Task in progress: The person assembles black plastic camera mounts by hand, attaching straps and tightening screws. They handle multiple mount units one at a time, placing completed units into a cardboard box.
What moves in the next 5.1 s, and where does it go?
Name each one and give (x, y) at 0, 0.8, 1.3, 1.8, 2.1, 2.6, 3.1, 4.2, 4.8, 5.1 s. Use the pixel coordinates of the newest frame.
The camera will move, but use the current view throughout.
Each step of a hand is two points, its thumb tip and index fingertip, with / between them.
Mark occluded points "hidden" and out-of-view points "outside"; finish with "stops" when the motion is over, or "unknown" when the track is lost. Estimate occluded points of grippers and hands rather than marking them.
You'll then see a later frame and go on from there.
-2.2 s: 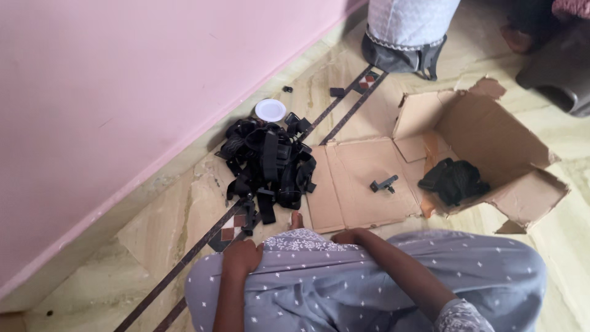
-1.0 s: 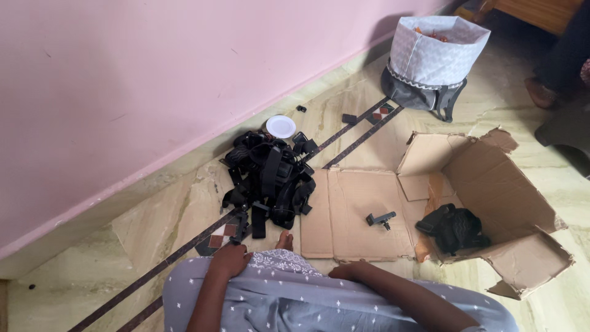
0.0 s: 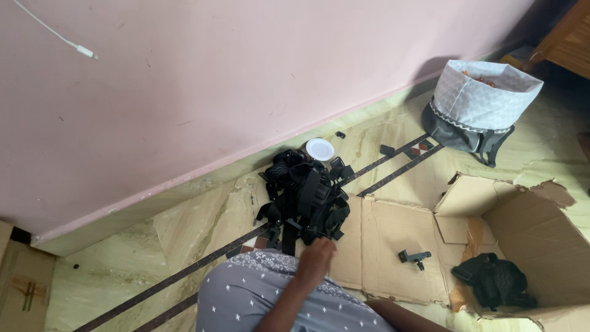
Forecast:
small black screw nut: hidden hidden hidden hidden hidden hidden hidden (350, 305) (362, 276) (372, 268)
left hand: (335, 253)/(332, 253) (362, 288)/(337, 293) (373, 315)/(346, 308) outside (350, 313)/(339, 319) (363, 323)/(356, 316) outside/(362, 327) (342, 331)/outside (342, 292)/(339, 286) (321, 259)/(312, 248)
right hand: (364, 325)/(361, 324) (366, 323)/(362, 322) (371, 322)/(366, 317) outside (347, 318)/(347, 300) outside outside (364, 278)/(361, 264) (362, 279)/(357, 274) (367, 267)/(367, 261)

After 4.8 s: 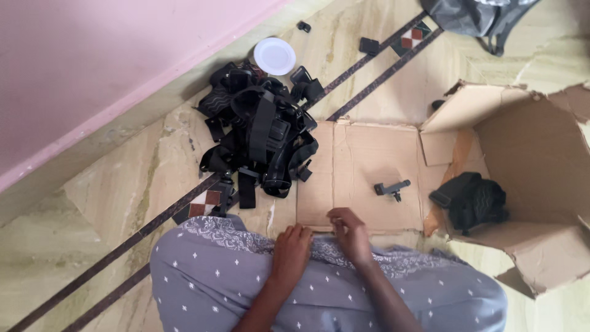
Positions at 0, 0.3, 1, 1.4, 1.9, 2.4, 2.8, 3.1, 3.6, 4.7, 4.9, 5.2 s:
black head-strap mount with phone clamp: (220, 176) (220, 176) (242, 181) (281, 228) (303, 237) (300, 228) (301, 221) (301, 219) (293, 222) (279, 216) (286, 212) (305, 224)
small black screw nut: (336, 219) (348, 210) hidden hidden hidden hidden hidden hidden hidden hidden hidden hidden
left hand: (311, 241)/(308, 234) (286, 210)/(274, 198) (244, 185)/(228, 175) (301, 250)/(271, 208) (312, 248)/(293, 216) (298, 223)/(298, 219) (294, 220)/(299, 209) (314, 239)/(297, 208) (306, 232)/(290, 210) (283, 236)/(268, 199) (283, 231)/(272, 198) (303, 235)/(299, 213)
right hand: (334, 224)/(329, 218) (341, 211)/(342, 204) (340, 204)/(342, 191) (298, 260)/(314, 227) (353, 236)/(336, 217) (338, 225)/(329, 214) (305, 241)/(313, 215) (310, 235)/(315, 209) (314, 229)/(314, 213) (306, 229)/(312, 219) (317, 218)/(322, 213) (338, 214)/(341, 206)

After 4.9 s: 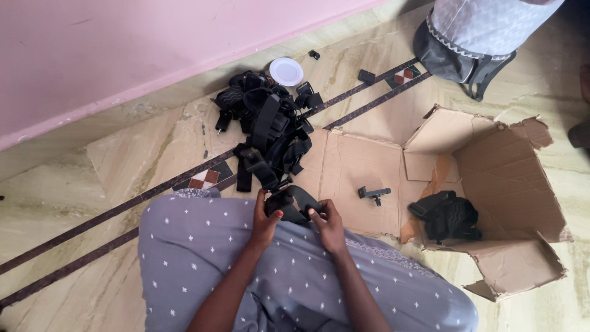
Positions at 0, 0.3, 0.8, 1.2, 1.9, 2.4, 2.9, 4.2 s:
black head-strap mount with phone clamp: (284, 197) (299, 210) (309, 222) (309, 224) (309, 223) (302, 214) (301, 211) (304, 223)
left hand: (280, 211)/(273, 187) (296, 220)/(294, 204) (318, 241)/(304, 222) (316, 240)/(304, 223) (315, 241)/(304, 219) (307, 229)/(297, 203) (303, 220)/(293, 200) (302, 226)/(308, 209)
right hand: (310, 209)/(315, 207) (329, 206)/(332, 201) (336, 203)/(331, 204) (334, 201)/(330, 204) (334, 201)/(331, 204) (333, 203)/(334, 196) (327, 208)/(337, 204) (334, 218)/(340, 224)

